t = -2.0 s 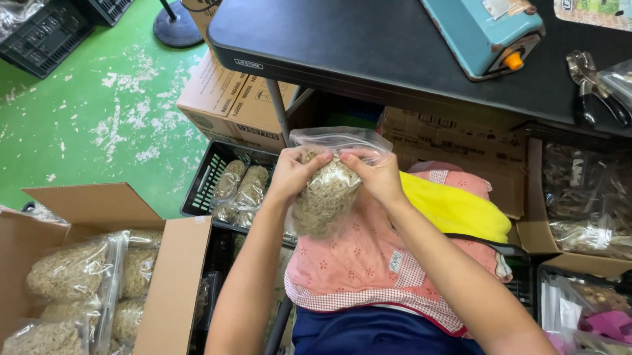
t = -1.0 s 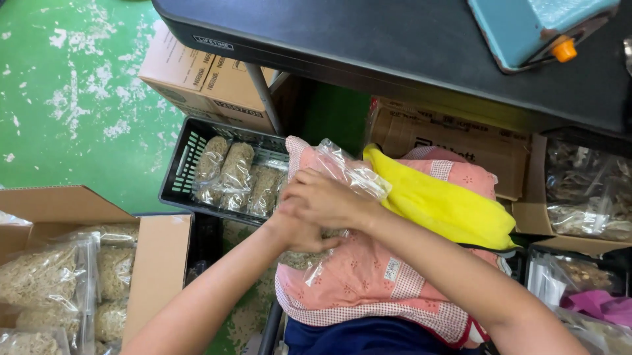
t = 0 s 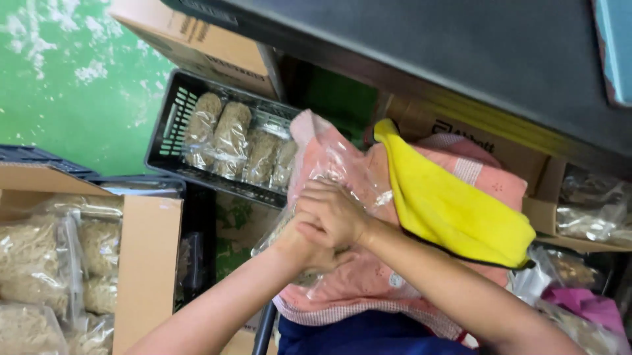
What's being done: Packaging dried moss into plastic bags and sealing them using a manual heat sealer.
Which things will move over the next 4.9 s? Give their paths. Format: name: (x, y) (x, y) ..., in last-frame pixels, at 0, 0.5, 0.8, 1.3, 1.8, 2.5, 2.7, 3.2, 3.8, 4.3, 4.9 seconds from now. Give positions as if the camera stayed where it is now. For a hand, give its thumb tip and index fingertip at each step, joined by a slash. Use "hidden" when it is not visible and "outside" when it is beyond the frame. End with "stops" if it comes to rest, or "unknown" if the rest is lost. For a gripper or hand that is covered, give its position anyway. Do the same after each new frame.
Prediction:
clear bag of dried moss: (314, 217) (325, 218) (325, 216) (322, 214) (322, 213) (319, 219) (318, 219) (320, 213) (387, 186) outside outside
teal manual heat sealer: (616, 44) (616, 44) (616, 44) (616, 44) (616, 44) (616, 44) (616, 44) (616, 44) (616, 44) outside outside
left hand: (363, 259)/(340, 227) (351, 260)/(351, 201) (353, 257)/(352, 198) (350, 254)/(350, 195) (349, 252)/(345, 192) (350, 247)/(345, 189) (349, 248)/(344, 190) (347, 252)/(345, 192) (228, 219)/(299, 114) outside outside
right hand: (297, 228)/(306, 217) (362, 192)/(375, 154) (382, 201)/(382, 193) (373, 193)/(367, 183) (351, 175)/(352, 171) (306, 170)/(311, 165) (299, 176)/(303, 175) (325, 156)/(329, 156) (568, 105)/(545, 155) unknown

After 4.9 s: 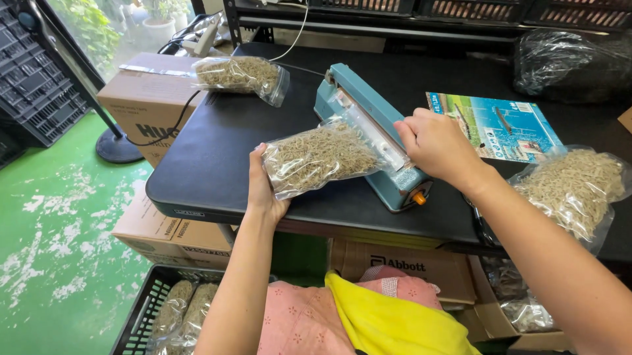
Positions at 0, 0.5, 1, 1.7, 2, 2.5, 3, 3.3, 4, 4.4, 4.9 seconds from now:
clear bag of dried moss: (324, 158) (323, 158) (323, 159) (321, 161) (319, 161) (319, 160) (316, 163) (354, 187) (556, 165) (518, 156) (515, 163)
left hand: (262, 139)/(290, 143) (263, 139)/(290, 142) (264, 140)/(290, 143) (262, 139)/(291, 141) (261, 141)/(289, 143) (261, 140)/(289, 143) (255, 151)/(284, 149) (289, 208)/(315, 182) (549, 219)/(554, 170) (534, 224)/(536, 207) (299, 169)/(292, 150)
right hand: (397, 127)/(415, 144) (398, 124)/(414, 147) (398, 123)/(415, 147) (398, 127)/(412, 150) (398, 127)/(410, 151) (404, 125)/(411, 151) (410, 99)/(414, 105) (440, 187)/(453, 163) (587, 187)/(578, 174) (586, 181)/(570, 170) (297, 160)/(290, 152)

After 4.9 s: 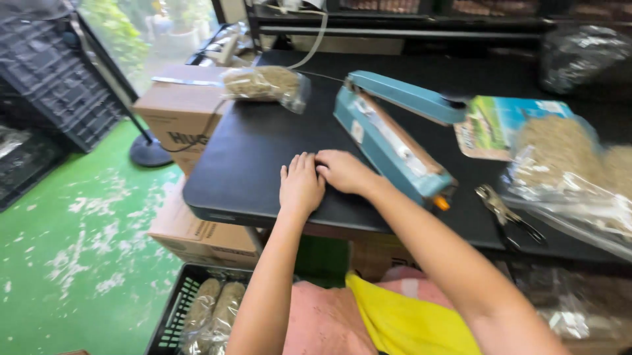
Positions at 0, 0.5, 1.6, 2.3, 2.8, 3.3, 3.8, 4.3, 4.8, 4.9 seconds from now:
clear bag of dried moss: (265, 85) (265, 85) (266, 104) (301, 221) (319, 319) (327, 318) (361, 317) (423, 326) (346, 289) (336, 287)
yellow and gray cloth: (407, 320) (407, 320) (407, 320) (407, 320) (407, 320) (407, 320) (417, 315) (446, 325) (369, 302) (343, 307)
left hand: (320, 174)/(313, 156) (292, 140)/(282, 124) (288, 134)/(287, 133) (330, 277)/(325, 279) (325, 345)/(321, 343) (311, 299)/(305, 311) (343, 294)/(335, 303) (403, 299)/(395, 306) (321, 283)/(318, 295) (310, 281)/(306, 291)
right hand: (318, 166)/(311, 158) (291, 133)/(293, 107) (310, 146)/(308, 136) (329, 265)/(331, 266) (321, 320)/(327, 331) (341, 322)/(346, 330) (477, 332)/(477, 325) outside/(541, 345) (345, 338)/(339, 321) (330, 329)/(322, 313)

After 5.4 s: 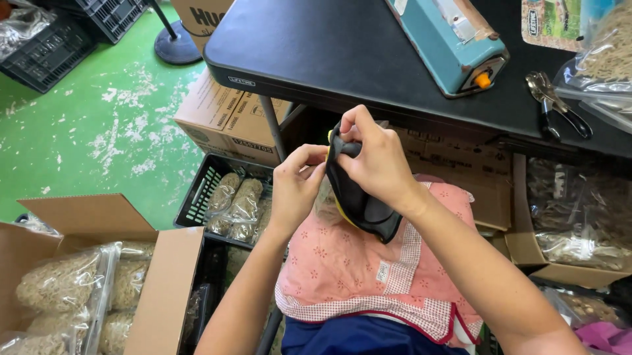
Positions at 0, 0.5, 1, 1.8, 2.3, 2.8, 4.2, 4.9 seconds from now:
clear bag of dried moss: (329, 187) (329, 189) (327, 195) (331, 166) (339, 152) (333, 168) (329, 167) (320, 225)
yellow and gray cloth: (360, 189) (364, 191) (364, 198) (355, 223) (360, 194) (363, 195) (415, 219) (427, 219)
left hand: (330, 162)/(334, 145) (332, 165)/(334, 152) (332, 162)/(334, 154) (337, 121)/(337, 115) (322, 167)/(323, 154) (327, 165)/(324, 161) (318, 183)/(316, 182) (347, 240)/(354, 215)
right hand: (336, 156)/(344, 132) (343, 162)/(331, 137) (345, 167)/(316, 135) (331, 214)/(329, 202) (330, 163)/(329, 140) (340, 168)/(323, 149) (380, 165)/(367, 171) (345, 203)/(335, 194)

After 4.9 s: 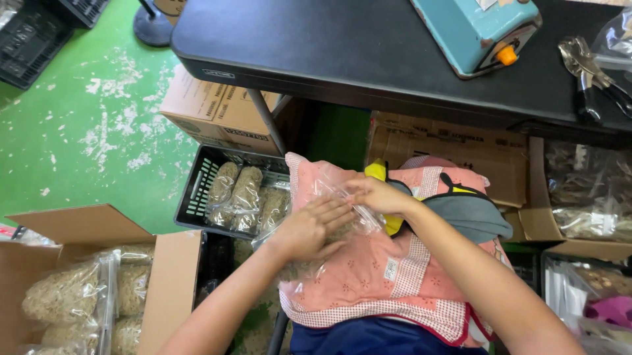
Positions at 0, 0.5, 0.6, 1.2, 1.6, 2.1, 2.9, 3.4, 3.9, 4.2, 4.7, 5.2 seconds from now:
clear bag of dried moss: (318, 225) (308, 235) (308, 239) (307, 226) (307, 234) (313, 228) (314, 226) (314, 226) (314, 225) (312, 227) (315, 221) (372, 70)
left hand: (347, 243)/(354, 215) (342, 252)/(340, 239) (311, 231)/(324, 217) (370, 248)/(372, 221) (337, 248)/(334, 224) (349, 253)/(345, 209) (346, 245)/(343, 205) (346, 244)/(344, 204) (344, 243)/(342, 201) (345, 243)/(343, 200) (309, 197)/(296, 178) (294, 89)/(283, 60)
right hand: (344, 198)/(333, 188) (271, 236)/(270, 233) (269, 238)/(269, 234) (289, 207)/(291, 194) (306, 202)/(311, 182) (367, 218)/(362, 212) (353, 207)/(350, 205) (336, 197)/(342, 196) (312, 187)/(320, 182) (299, 177)/(306, 174) (335, 194)/(332, 195) (477, 30)/(481, 11)

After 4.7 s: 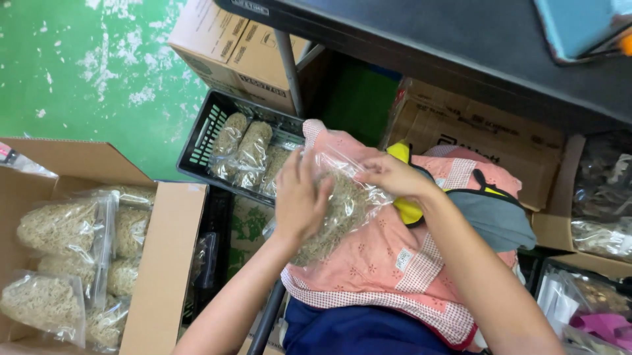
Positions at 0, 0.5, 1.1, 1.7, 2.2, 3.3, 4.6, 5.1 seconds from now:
clear bag of dried moss: (331, 204) (449, 45) outside outside outside outside outside outside
teal manual heat sealer: (585, 25) (585, 25) outside outside outside outside outside outside
left hand: (331, 179)/(318, 154) (346, 53)/(334, 10) outside outside outside outside outside outside
right hand: (357, 177)/(352, 177) (611, 12)/outside outside outside outside outside outside outside

